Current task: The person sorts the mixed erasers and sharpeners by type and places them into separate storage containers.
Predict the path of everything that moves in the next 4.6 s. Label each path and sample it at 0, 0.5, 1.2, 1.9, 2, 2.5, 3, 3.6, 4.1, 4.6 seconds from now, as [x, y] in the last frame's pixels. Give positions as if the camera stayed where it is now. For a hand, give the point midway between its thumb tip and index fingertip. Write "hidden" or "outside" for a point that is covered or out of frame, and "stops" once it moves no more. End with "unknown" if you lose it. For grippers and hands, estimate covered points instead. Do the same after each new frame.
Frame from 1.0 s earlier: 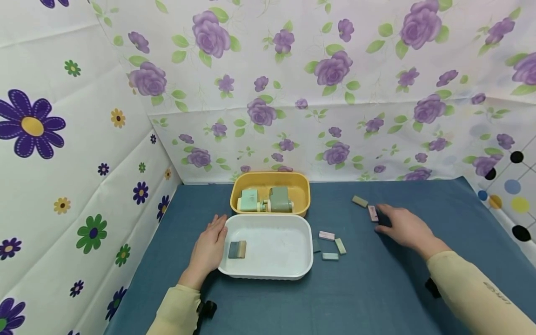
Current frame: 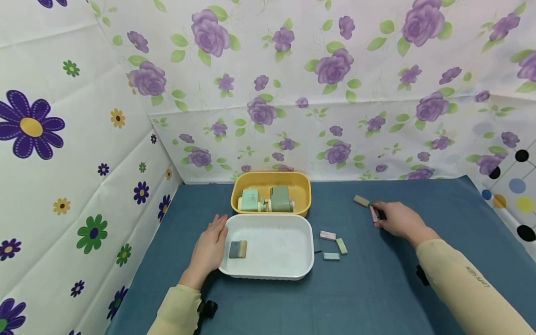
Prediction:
pink eraser: [374, 214] [373, 214] [373, 214] [373, 215] [373, 215] [374, 215] [375, 216] [363, 220] [349, 219] [315, 215]
right hand: [367, 213] [367, 213] [366, 214] [366, 214] [366, 213] [367, 213] [367, 219] [356, 218] [342, 217] [309, 214]

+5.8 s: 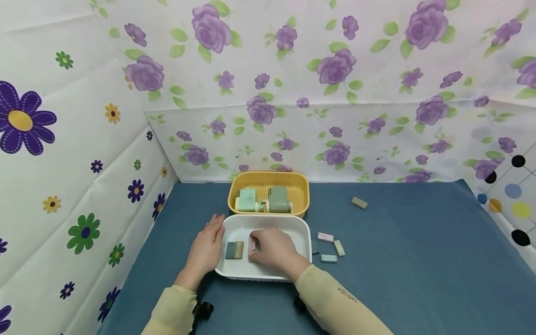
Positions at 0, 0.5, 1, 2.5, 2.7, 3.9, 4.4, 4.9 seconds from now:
right hand: [248, 248] [245, 252] [244, 254] [240, 250] [240, 250] [256, 227] [292, 212] [348, 197]

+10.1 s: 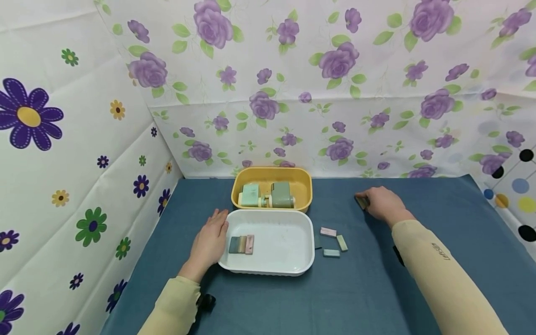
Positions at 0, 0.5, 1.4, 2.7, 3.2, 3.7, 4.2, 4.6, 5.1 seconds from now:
olive-gray eraser: [362, 201] [361, 202] [358, 207] [285, 225] [270, 236] [261, 242] [258, 243] stops
right hand: [357, 200] [356, 200] [352, 205] [281, 225] [265, 234] [257, 240] [256, 244] stops

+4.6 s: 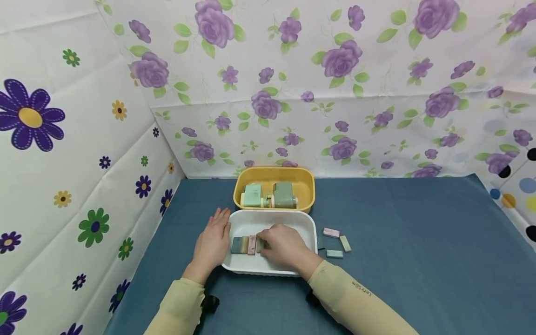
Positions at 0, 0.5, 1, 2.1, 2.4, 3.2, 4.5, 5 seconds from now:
right hand: [257, 245] [254, 244] [254, 244] [255, 244] [255, 244] [263, 228] [323, 223] [331, 238]

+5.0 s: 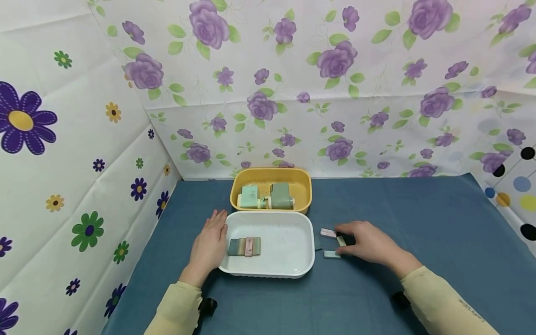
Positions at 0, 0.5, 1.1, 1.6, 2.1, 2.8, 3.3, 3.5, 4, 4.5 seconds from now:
light green eraser: [341, 241] [342, 244] [343, 245] [342, 245] [342, 245] [341, 245] [341, 245] [341, 245] [344, 239] [329, 225]
right hand: [328, 239] [333, 242] [335, 243] [340, 247] [340, 248] [339, 248] [335, 247] [334, 246] [337, 240] [321, 225]

